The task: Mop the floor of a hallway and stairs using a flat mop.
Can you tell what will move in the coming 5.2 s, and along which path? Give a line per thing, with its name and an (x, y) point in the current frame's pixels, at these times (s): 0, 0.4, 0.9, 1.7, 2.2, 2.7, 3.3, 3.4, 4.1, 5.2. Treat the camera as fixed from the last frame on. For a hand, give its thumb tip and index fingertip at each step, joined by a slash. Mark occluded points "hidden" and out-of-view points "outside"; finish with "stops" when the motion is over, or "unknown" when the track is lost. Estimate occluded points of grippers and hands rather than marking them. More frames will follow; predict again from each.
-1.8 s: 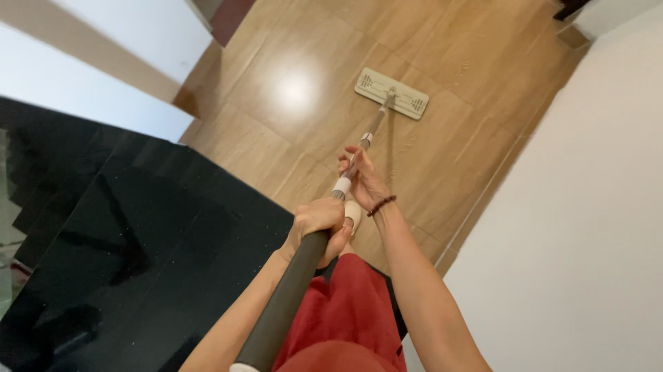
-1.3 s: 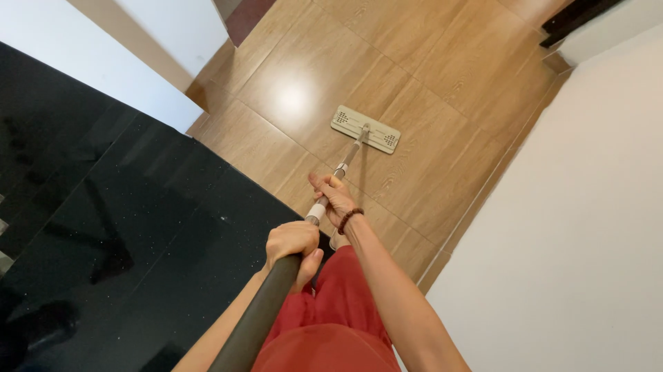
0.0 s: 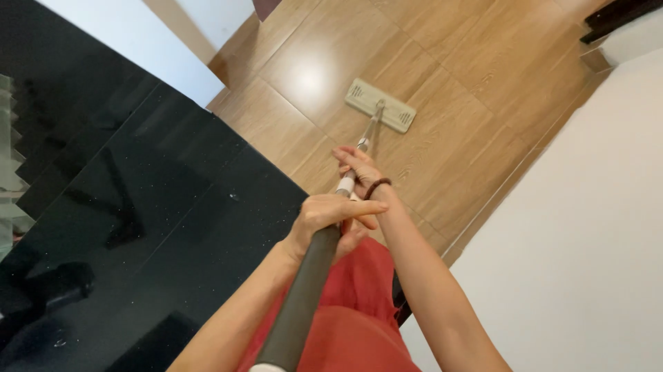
flat mop with long metal handle: (346, 186) (319, 192) (355, 99) (342, 109) (284, 170) (301, 81) (306, 31) (295, 47) (268, 150) (290, 91)
left hand: (360, 225)/(380, 205) (324, 210)/(337, 198) (357, 98)/(381, 69) (347, 123)/(379, 90) (276, 199)/(297, 175) (297, 88)/(320, 50) (302, 33)/outside (289, 48)/(305, 8) (267, 168)/(279, 144) (290, 108)/(314, 77)
right hand: (338, 152)/(339, 148) (303, 161)/(303, 159) (338, 94)/(337, 90) (326, 96)/(325, 87) (273, 149)/(274, 139) (290, 72)/(289, 62) (295, 25)/(295, 16) (284, 41)/(284, 34) (258, 137)/(256, 128) (286, 81)/(288, 71)

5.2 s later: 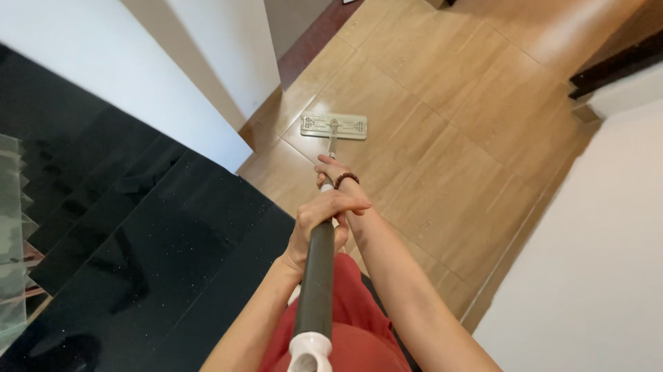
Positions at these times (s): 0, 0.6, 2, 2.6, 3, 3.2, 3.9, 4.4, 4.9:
flat mop with long metal handle: (327, 189) (382, 280) (419, 263) (387, 333) (404, 311) (433, 306) (452, 278) (422, 313) (399, 354)
left hand: (339, 228)/(363, 205) (404, 367)/(437, 371) (447, 331)/(475, 335) outside outside outside (498, 351)/(508, 355) outside outside
right hand: (318, 167)/(318, 155) (373, 236)/(378, 223) (413, 222)/(417, 213) (386, 275)/(396, 262) (400, 264)/(414, 252) (423, 258)/(437, 245) (438, 239)/(449, 230) (416, 267)/(426, 257) (396, 298)/(407, 290)

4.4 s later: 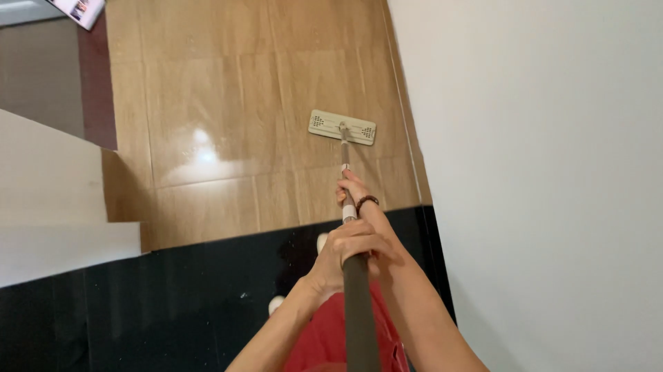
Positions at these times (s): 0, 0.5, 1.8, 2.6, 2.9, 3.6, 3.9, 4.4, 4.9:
flat mop with long metal handle: (349, 212) (348, 255) (383, 180) (363, 290) (350, 314) (398, 236) (406, 208) (373, 242) (305, 303)
left hand: (373, 261)/(392, 256) (380, 314)/(392, 318) (426, 218)/(436, 209) outside outside (449, 314)/(459, 295) (463, 273)/(472, 249) (399, 317)/(417, 311) outside
right hand: (340, 182)/(345, 168) (338, 218)/(346, 204) (362, 153)/(366, 138) (348, 233)/(356, 213) (338, 256)/(347, 235) (373, 195)/(376, 176) (382, 173)/(381, 155) (356, 204)/(361, 182) (296, 248)/(302, 223)

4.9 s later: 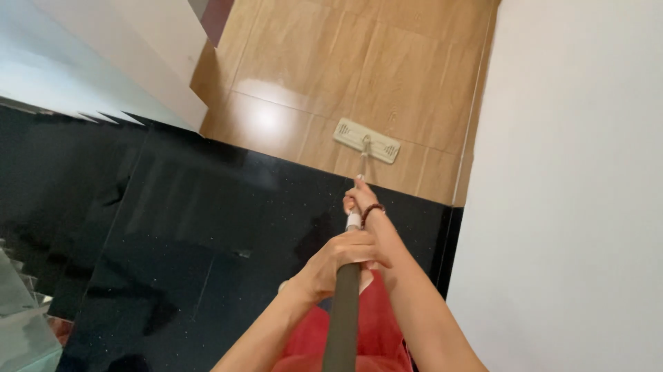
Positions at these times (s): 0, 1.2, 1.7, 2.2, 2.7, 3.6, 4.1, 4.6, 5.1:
flat mop with long metal handle: (353, 221) (358, 133) (321, 147) (256, 220) (258, 198) (280, 111) (244, 168) (215, 216) (227, 165)
left hand: (370, 268)/(385, 264) (373, 135)/(389, 124) (315, 149)/(334, 117) (221, 242)/(233, 225) (236, 217)/(244, 191) (269, 110)/(281, 66) (228, 167)/(228, 137) (176, 253)/(193, 217) (198, 178)/(213, 149)
right hand: (346, 192)/(355, 176) (345, 124)/(353, 111) (319, 136)/(327, 122) (263, 195)/(273, 178) (262, 175)/(269, 160) (278, 107)/(283, 94) (249, 156)/(253, 140) (229, 188)/(239, 172) (239, 148)/(247, 134)

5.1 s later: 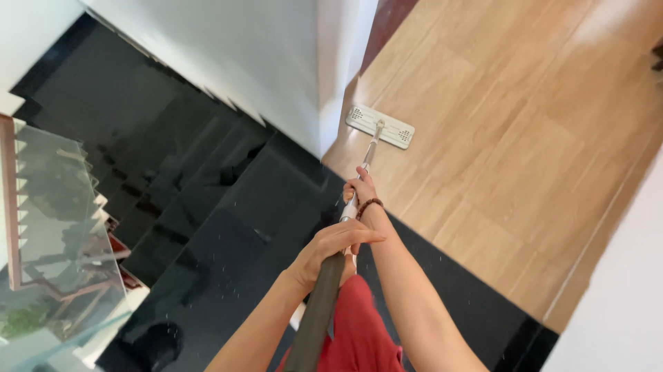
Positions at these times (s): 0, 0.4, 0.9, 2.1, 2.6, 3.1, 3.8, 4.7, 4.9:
flat mop with long metal handle: (349, 212) (352, 158) (328, 209) (368, 178) (371, 190) (309, 254) (307, 268) (382, 173) (370, 198)
left hand: (352, 258)/(380, 238) (350, 179)/(379, 154) (326, 248)/(351, 233) (384, 223)/(399, 214) (380, 236)/(400, 229) (281, 320)/(296, 326) (283, 350)/(306, 351) (406, 216)/(418, 203) (372, 242)/(398, 232)
right hand: (349, 180)/(358, 165) (349, 136)/(358, 124) (328, 179)/(336, 163) (366, 151)/(377, 139) (368, 159)/(380, 146) (325, 211)/(341, 198) (318, 218)/(334, 204) (379, 138)/(387, 131) (370, 163)/(382, 156)

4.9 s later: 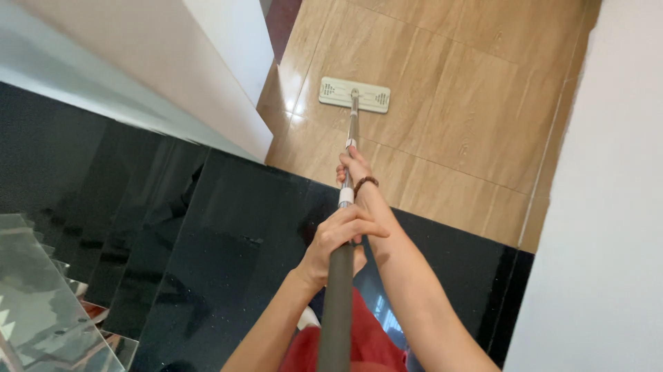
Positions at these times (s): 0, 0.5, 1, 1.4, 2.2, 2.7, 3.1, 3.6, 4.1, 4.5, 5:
flat mop with long metal handle: (346, 195) (340, 293) (335, 290) (360, 218) (397, 207) (402, 329) (411, 346) (449, 268) (473, 203) (471, 252) (473, 329)
left hand: (358, 248)/(381, 233) outside outside (381, 273)/(404, 266) (430, 258)/(454, 251) outside outside (518, 357)/(536, 361) (532, 256)/(560, 248) (534, 323)/(567, 310) outside
right hand: (339, 156)/(348, 146) (336, 234)/(346, 220) (332, 235)/(346, 219) (352, 176)/(361, 162) (384, 166)/(393, 154) (390, 260)/(399, 245) (392, 271)/(403, 252) (425, 213)/(432, 200) (445, 162)/(453, 146) (445, 204)/(454, 191) (444, 258)/(452, 244)

